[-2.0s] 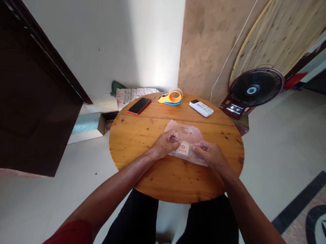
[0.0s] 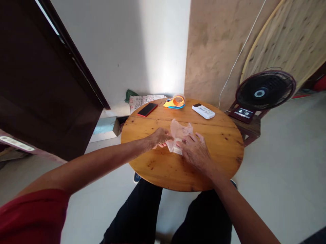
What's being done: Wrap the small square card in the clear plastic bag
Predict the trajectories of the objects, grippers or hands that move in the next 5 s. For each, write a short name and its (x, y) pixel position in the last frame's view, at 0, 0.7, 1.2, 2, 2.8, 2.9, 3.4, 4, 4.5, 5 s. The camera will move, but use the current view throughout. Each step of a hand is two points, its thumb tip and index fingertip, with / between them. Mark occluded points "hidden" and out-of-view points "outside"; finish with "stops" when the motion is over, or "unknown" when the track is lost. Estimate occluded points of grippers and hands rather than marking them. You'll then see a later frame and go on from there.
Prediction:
left hand: (174, 141)/(171, 140) (177, 147)/(177, 151) (178, 150)/(179, 150) (179, 151)/(181, 149) (175, 147)/(176, 146) (177, 144)/(175, 147) (178, 146)/(177, 146) (178, 147)/(177, 145) (178, 146)/(185, 140) (179, 146)/(184, 141)
right hand: (183, 149)/(177, 145) (191, 149)/(189, 142) (194, 148)/(198, 142) (182, 139)/(183, 136) (181, 148)/(180, 135) (182, 148)/(180, 135) (190, 137)/(184, 131) (190, 125)/(183, 119) (184, 129)/(184, 130) (182, 127)/(183, 124)

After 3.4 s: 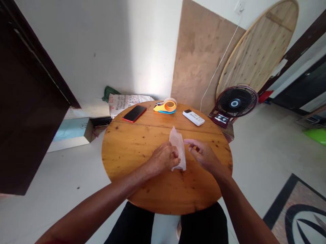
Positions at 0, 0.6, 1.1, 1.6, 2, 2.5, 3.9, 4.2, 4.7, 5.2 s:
left hand: (177, 160)/(176, 160) (177, 160)/(176, 159) (178, 160)/(184, 152) (178, 160)/(183, 153) (178, 160)/(184, 153) (178, 160)/(183, 155) stops
right hand: (191, 149)/(183, 142) (186, 134)/(180, 128) (180, 139)/(181, 139) (179, 136)/(178, 132) (181, 138)/(180, 133) (182, 135)/(182, 131) (180, 136)/(176, 136) (179, 135)/(179, 129) (179, 138)/(179, 131) (181, 135)/(181, 129)

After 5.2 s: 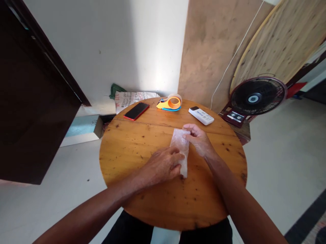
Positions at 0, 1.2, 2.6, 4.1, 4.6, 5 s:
clear plastic bag: (180, 150) (178, 170) (177, 175) (175, 171) (175, 171) (173, 173)
small square card with red logo: hidden hidden (180, 178) (177, 171) stops
left hand: (178, 165)/(184, 161) (175, 166)/(178, 154) (177, 174)/(181, 170) (178, 170)/(184, 159) (178, 170)/(184, 159) (177, 166)/(182, 162)
right hand: (183, 136)/(184, 128) (181, 170)/(182, 152) (188, 173)/(185, 160) (185, 165)/(191, 151) (184, 157)/(181, 153) (182, 167)/(179, 162)

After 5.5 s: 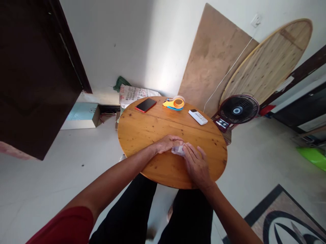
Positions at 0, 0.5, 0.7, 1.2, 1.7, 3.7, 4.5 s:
right hand: (188, 157)/(182, 148) (187, 155)/(180, 150) (187, 153)/(180, 147) (185, 152)/(179, 148) (188, 156)/(183, 149) (173, 150)/(168, 149) (185, 150)/(182, 146)

